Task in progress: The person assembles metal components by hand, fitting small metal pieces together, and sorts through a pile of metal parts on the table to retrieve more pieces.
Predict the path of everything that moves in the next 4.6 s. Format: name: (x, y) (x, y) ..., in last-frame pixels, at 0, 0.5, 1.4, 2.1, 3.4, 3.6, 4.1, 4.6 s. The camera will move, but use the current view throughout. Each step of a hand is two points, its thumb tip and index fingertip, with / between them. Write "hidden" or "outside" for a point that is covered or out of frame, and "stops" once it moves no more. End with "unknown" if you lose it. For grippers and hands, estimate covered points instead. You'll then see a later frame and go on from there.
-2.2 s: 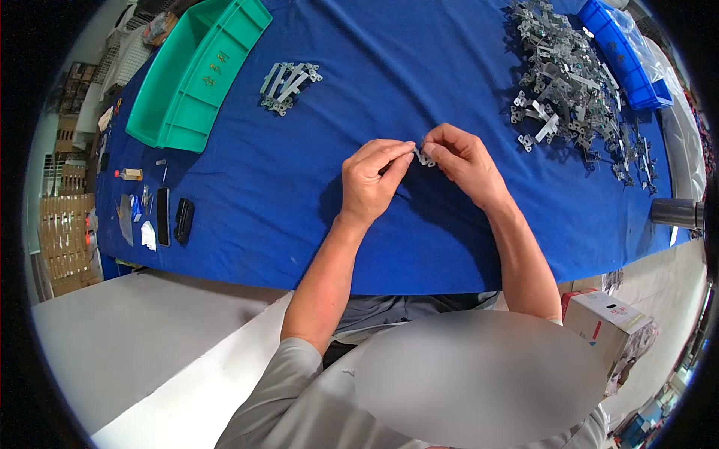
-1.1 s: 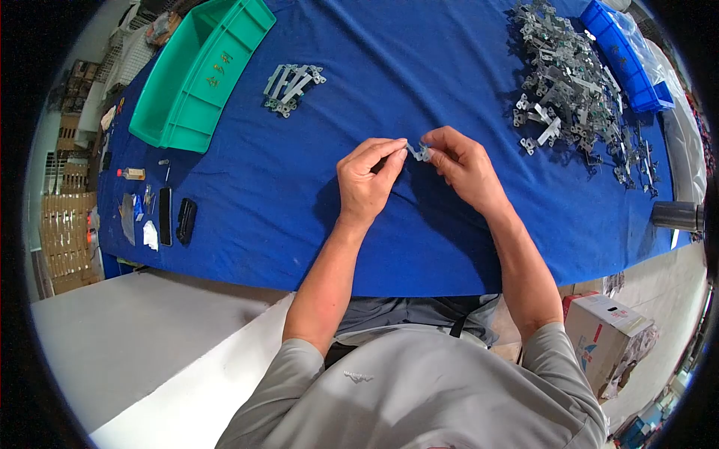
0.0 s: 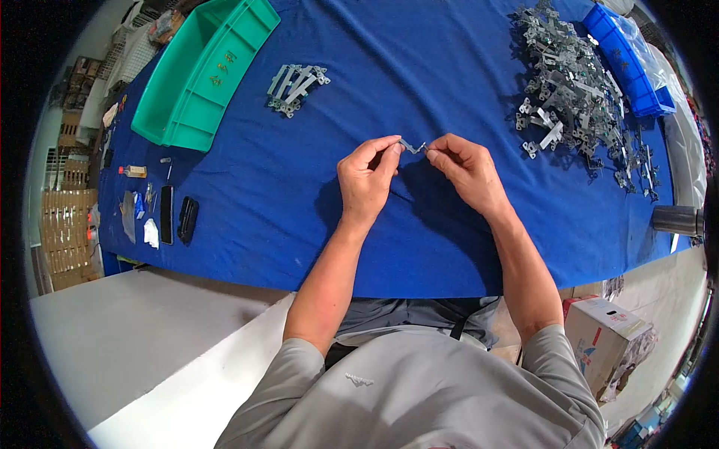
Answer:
bent metal bracket: (410, 148) (410, 148) (422, 157) (414, 149) (411, 150) (411, 149) (423, 155) (409, 150)
small metal pin: (427, 149) (431, 145) (439, 137) hidden hidden hidden hidden hidden
right hand: (431, 153)/(431, 154) (430, 154)/(430, 153) (443, 139)/(437, 141) (431, 154)/(430, 151) (428, 156)/(428, 154) (427, 157)/(429, 154) (433, 146)/(435, 143) (427, 156)/(426, 157)

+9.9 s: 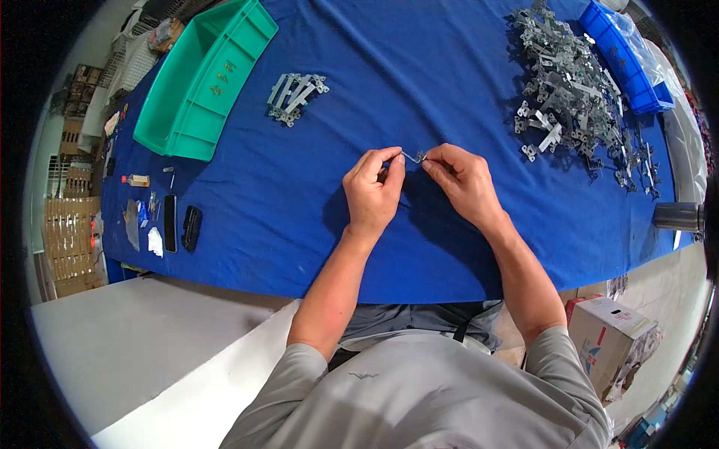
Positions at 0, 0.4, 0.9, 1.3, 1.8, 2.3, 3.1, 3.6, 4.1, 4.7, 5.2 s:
bent metal bracket: (410, 157) (414, 160) (408, 158) (401, 161) (402, 159) (408, 156) (426, 169) (403, 152) (410, 158) (424, 171) (405, 154)
left hand: (397, 157)/(398, 150) (404, 159)/(405, 153) (389, 147)/(404, 147) (389, 148)/(391, 125) (399, 155)/(402, 150) (401, 153)/(405, 140) (418, 168)/(418, 157) (393, 149)/(397, 141) (402, 154)/(404, 145) (414, 166)/(417, 154) (393, 150)/(398, 142)

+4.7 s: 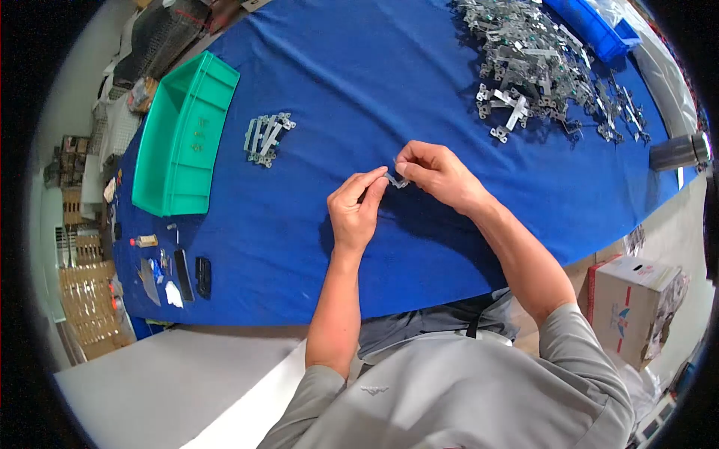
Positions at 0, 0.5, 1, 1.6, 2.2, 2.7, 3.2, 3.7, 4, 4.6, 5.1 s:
bent metal bracket: (394, 182) (373, 170) (381, 174) (398, 180) (377, 171) (390, 177) (398, 182) (377, 167) stops
small metal pin: hidden (390, 168) (397, 157) (404, 143) hidden hidden (396, 151) hidden hidden hidden (400, 147)
left hand: (384, 180)/(383, 168) (361, 170)/(365, 160) (373, 173)/(373, 163) (386, 178)/(385, 168) (364, 170)/(368, 161) (380, 178)/(378, 166) (385, 178)/(387, 168) (365, 166)/(369, 158) stops
right hand: (399, 166)/(401, 173) (396, 173)/(397, 173) (401, 171)/(402, 166) (404, 148)/(402, 154) (400, 172)/(401, 173) (402, 167)/(396, 168) (400, 158)/(399, 162) (394, 171)/(395, 178) (396, 172)/(398, 177) (399, 171)/(400, 163) (405, 155)/(403, 158)

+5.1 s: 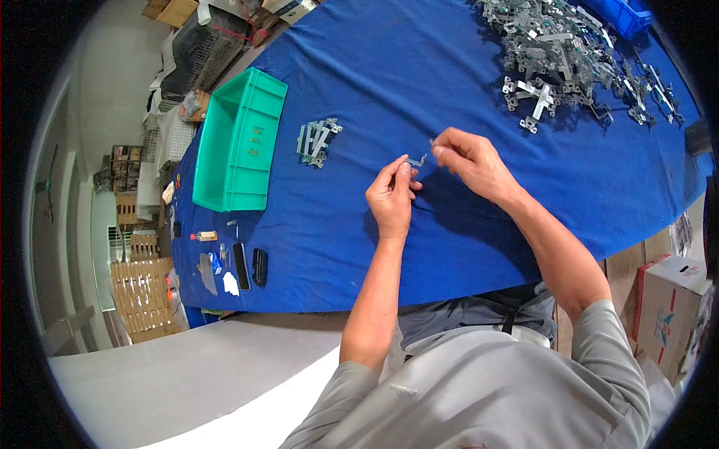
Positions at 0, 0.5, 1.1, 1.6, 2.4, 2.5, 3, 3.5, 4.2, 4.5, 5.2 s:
bent metal bracket: (415, 164) (415, 163) (422, 164) (412, 163) (420, 163) (421, 164) (425, 166) (414, 163) (415, 162) (419, 163) (437, 172)
small metal pin: (431, 143) hidden hidden (426, 161) (433, 147) (434, 144) (438, 134) (427, 160) (428, 160) (428, 158) (429, 154)
left hand: (407, 165)/(407, 156) (409, 166)/(407, 157) (416, 168)/(414, 158) (404, 164)/(405, 155) (412, 167)/(410, 158) (414, 167)/(413, 158) (415, 167)/(415, 158) (405, 164)/(405, 157) (407, 165)/(407, 157) (411, 166)/(411, 158) (427, 173)/(426, 165)
right hand: (436, 150)/(436, 153) (432, 166)/(436, 166) (433, 165)/(435, 158) (433, 163)/(433, 166) (433, 165)/(436, 159) (433, 165)/(437, 159) (440, 146)/(441, 145) (432, 165)/(436, 166) (433, 166)/(437, 165) (436, 164)/(440, 160) (431, 156)/(435, 155)

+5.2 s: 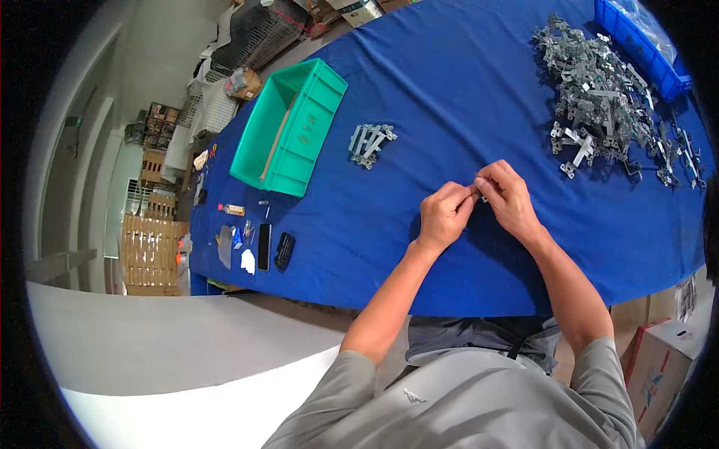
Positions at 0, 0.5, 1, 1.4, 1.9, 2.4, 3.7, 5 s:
left hand: (472, 196)/(472, 188) (405, 146)/(385, 118) (379, 128)/(361, 114) (588, 168)/(588, 123) (609, 129)/(611, 104) (627, 147)/(645, 139) (558, 111)/(536, 77) (525, 81)/(526, 82)
right hand: (480, 181)/(483, 181) (483, 179)/(487, 180) (481, 181)/(484, 180) (476, 188)/(473, 181) (473, 194)/(470, 185) stops

